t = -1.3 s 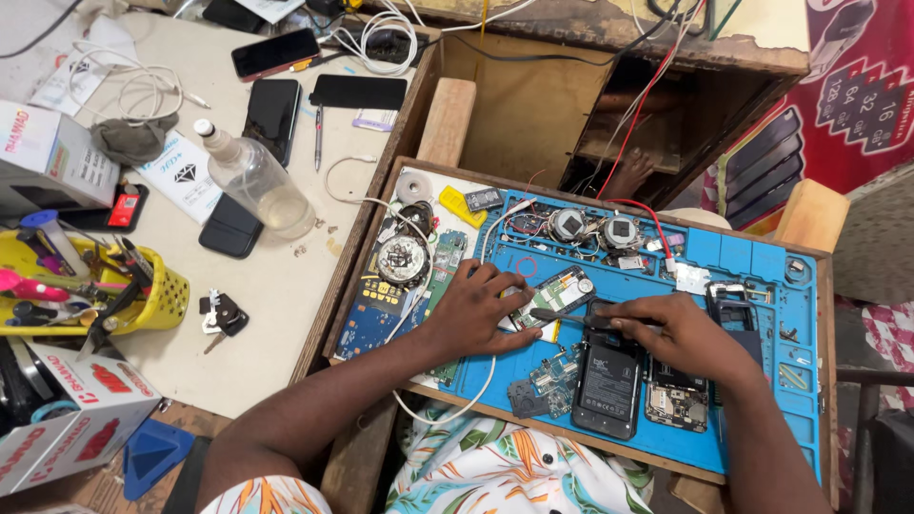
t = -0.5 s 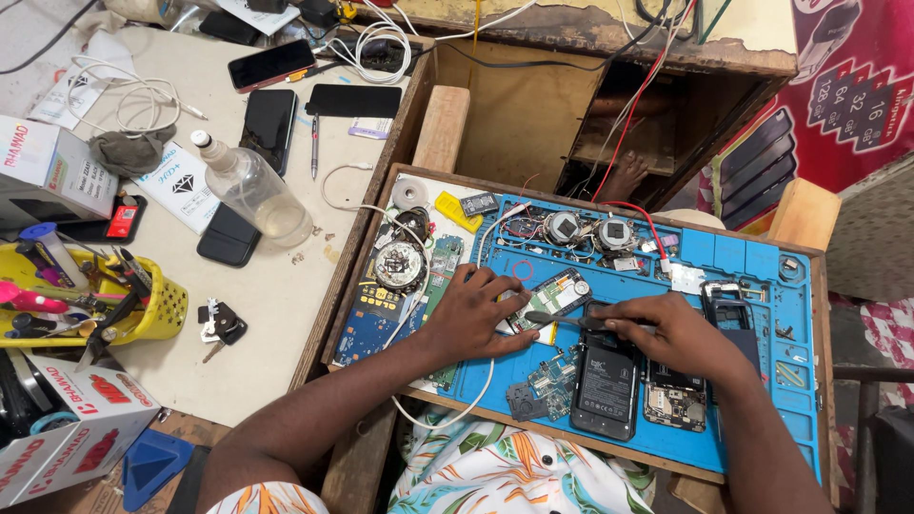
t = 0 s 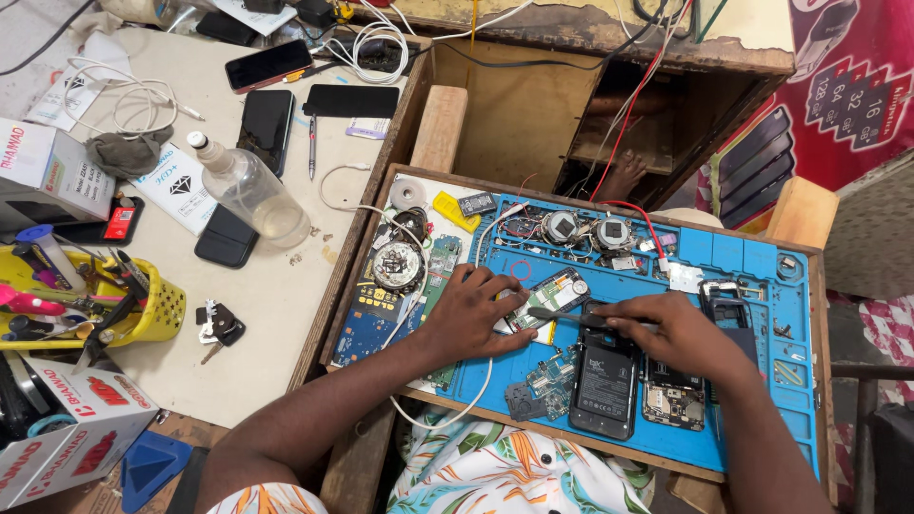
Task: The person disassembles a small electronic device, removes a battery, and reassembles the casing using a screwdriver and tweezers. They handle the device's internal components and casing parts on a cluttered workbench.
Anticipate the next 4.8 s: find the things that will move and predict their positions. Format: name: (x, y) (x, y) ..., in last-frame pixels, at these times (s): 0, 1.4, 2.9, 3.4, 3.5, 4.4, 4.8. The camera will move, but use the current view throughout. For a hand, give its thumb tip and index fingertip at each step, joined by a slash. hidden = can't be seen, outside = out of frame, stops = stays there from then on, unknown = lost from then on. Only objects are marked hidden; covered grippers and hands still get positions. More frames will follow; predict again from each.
grey and white toothbrush: (597, 323) (604, 320) (610, 321) (598, 323) (598, 323) (578, 317) (579, 316)
right hand: (619, 326)/(600, 310) (611, 331)/(595, 309) (614, 336)/(599, 312) (607, 343)/(591, 326) (611, 340)/(593, 322) (592, 331)/(576, 311) (592, 330)/(575, 310)

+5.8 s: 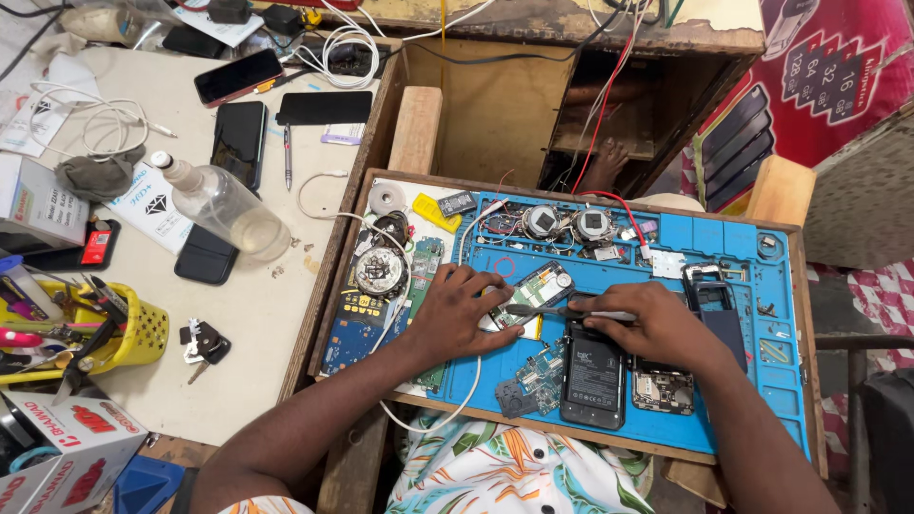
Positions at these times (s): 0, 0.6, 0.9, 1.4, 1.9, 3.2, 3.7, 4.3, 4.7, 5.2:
grey and white toothbrush: (574, 313) (580, 316) (577, 318) (580, 315) (583, 300) (603, 302) (596, 300) (594, 305) (629, 292) (626, 299)
right hand: (587, 330)/(569, 312) (594, 332)/(576, 313) (591, 334)/(572, 314) (590, 329)/(574, 310) (600, 312)/(588, 296) (611, 317)/(599, 298) (602, 315)/(591, 295) (608, 321)/(593, 300) (642, 306)/(631, 282) (640, 312)/(632, 289)

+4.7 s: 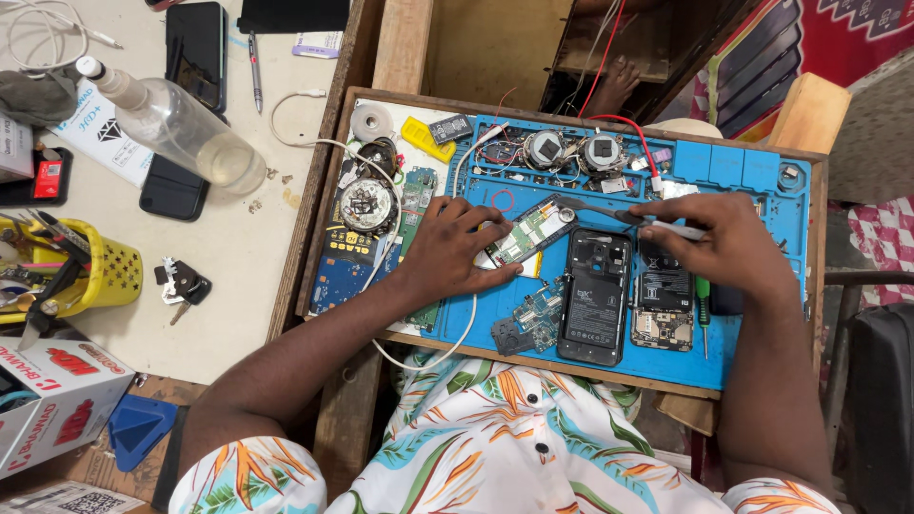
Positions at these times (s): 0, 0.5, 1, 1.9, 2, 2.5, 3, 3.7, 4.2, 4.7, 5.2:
grey and white toothbrush: (634, 220) (630, 227) (634, 224) (629, 231) (637, 225) (637, 226) (668, 166) (751, 142) (734, 145) (822, 136) (900, 163)
black plastic phone inner frame: hidden hidden hidden hidden hidden hidden hidden (712, 220) (715, 224) (731, 205) (761, 168)
small green and white phone circuit board: (530, 234) (531, 231) (533, 231) (533, 231) (532, 232) (531, 231) (534, 229) (562, 231) stops
dark phone front casing with keypad: (530, 237) (530, 234) (533, 234) (533, 234) (532, 235) (531, 233) (534, 232) (562, 234) stops
right hand: (647, 235)/(637, 209) (644, 241)/(637, 217) (649, 240)/(640, 215) (645, 244)/(639, 219) (647, 243)/(640, 216) (649, 242)/(640, 217) (689, 195)/(678, 184) (706, 206)/(746, 205) (701, 213)/(737, 209) (755, 173)/(792, 193) (845, 164)/(868, 197)

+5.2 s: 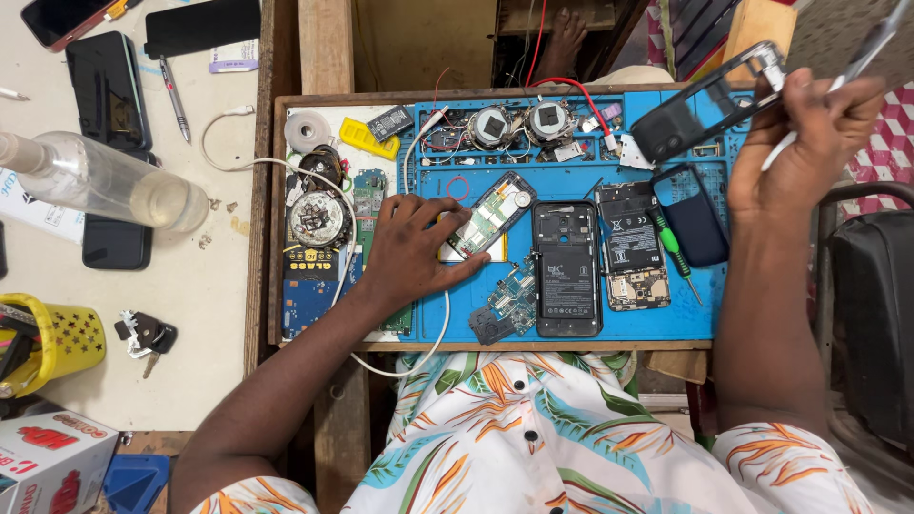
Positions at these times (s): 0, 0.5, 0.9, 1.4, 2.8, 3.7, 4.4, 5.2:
grey and white toothbrush: (848, 74) (708, 81) (682, 101) (616, 131) (611, 91) (555, 162) (575, 172) (525, 182)
black plastic phone inner frame: (708, 104) (598, 175) (568, 189) (554, 200) (532, 193) (478, 124) (491, 133) (522, 136)
left hand: (484, 262)/(464, 219) (547, 260)/(538, 196) (518, 214)/(530, 193) (493, 190)/(515, 196) (492, 198)/(497, 159) (435, 144)/(427, 105) (444, 145)/(443, 110) (484, 177)/(478, 111)
right hand: (793, 84)/(821, 115) (670, 130)/(702, 151) (646, 169)/(686, 183) (616, 218)/(658, 199) (590, 175)/(594, 156) (599, 178)/(584, 149) (605, 182)/(589, 154) (551, 195)/(550, 179)

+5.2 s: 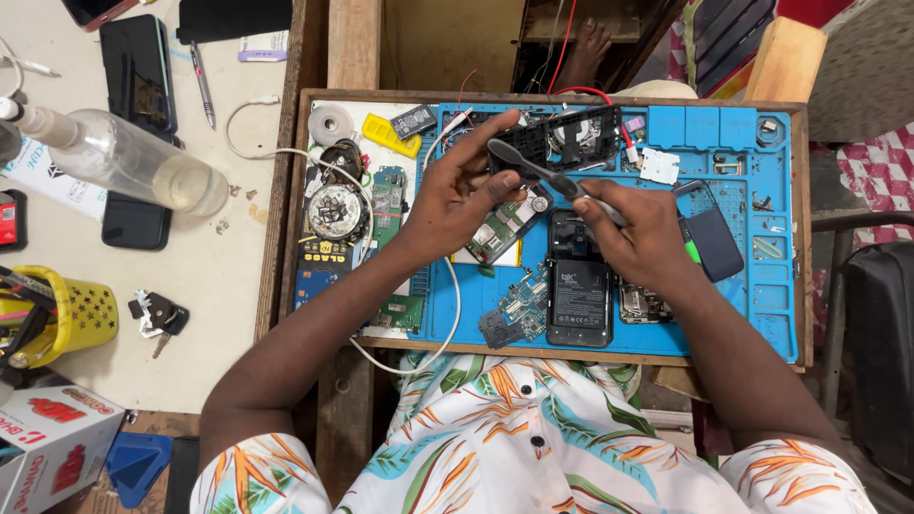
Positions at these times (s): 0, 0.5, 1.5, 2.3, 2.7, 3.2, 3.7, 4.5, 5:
grey and white toothbrush: (563, 184) (578, 186) (600, 192) (584, 140) (596, 175) (590, 195) stops
black plastic phone inner frame: (554, 143) (549, 136) (484, 186) (490, 178) (464, 149) (468, 163) stops
left hand: (513, 180)/(512, 116) (499, 166)/(507, 111) (455, 204)/(455, 172) (466, 199)/(460, 152) (451, 192)/(435, 137) stops
right hand: (576, 203)/(576, 187) (605, 199)/(605, 178) (589, 203)/(620, 199) (593, 164)/(597, 160) (634, 179)/(626, 157) (573, 206)/(558, 182) (551, 231)/(521, 177) (530, 245)/(504, 213) (522, 242)/(498, 207)

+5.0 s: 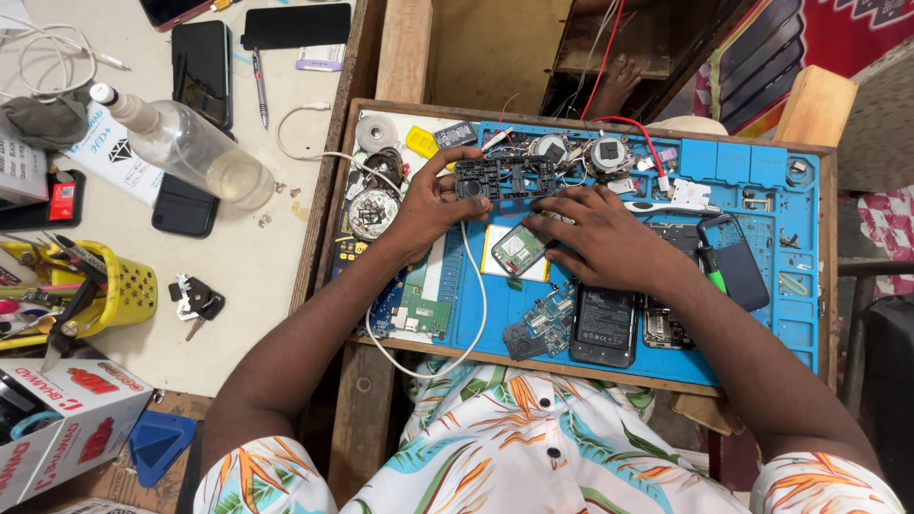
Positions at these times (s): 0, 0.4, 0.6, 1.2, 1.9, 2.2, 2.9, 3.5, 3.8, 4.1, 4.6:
black plastic phone inner frame: (506, 178) (505, 177) (505, 178) (505, 179) (507, 184) (507, 189) (534, 239) (527, 253) (530, 256) (530, 256) hidden
small green and white phone circuit board: (527, 243) (531, 248) (530, 249) (535, 251) (555, 229) (548, 232) (583, 177) (565, 216) (566, 229) (568, 252) (548, 234)
left hand: (485, 203)/(478, 152) (485, 204)/(477, 152) (486, 203)/(479, 152) (487, 206)/(479, 154) (486, 207)/(480, 156) (486, 212)/(483, 162) (510, 269)/(515, 212) (521, 283)/(514, 223) (526, 256)/(517, 190) (526, 258)/(539, 222) (533, 252)/(536, 232)
right hand: (550, 257)/(529, 221) (556, 262)/(534, 224) (555, 262)/(535, 226) (556, 255)/(541, 228) (563, 243)/(552, 229) (568, 237)/(560, 220) (602, 190)/(601, 166) (586, 217)/(580, 208) (602, 202)/(579, 218) (608, 206)/(567, 234) (574, 248)/(555, 196)

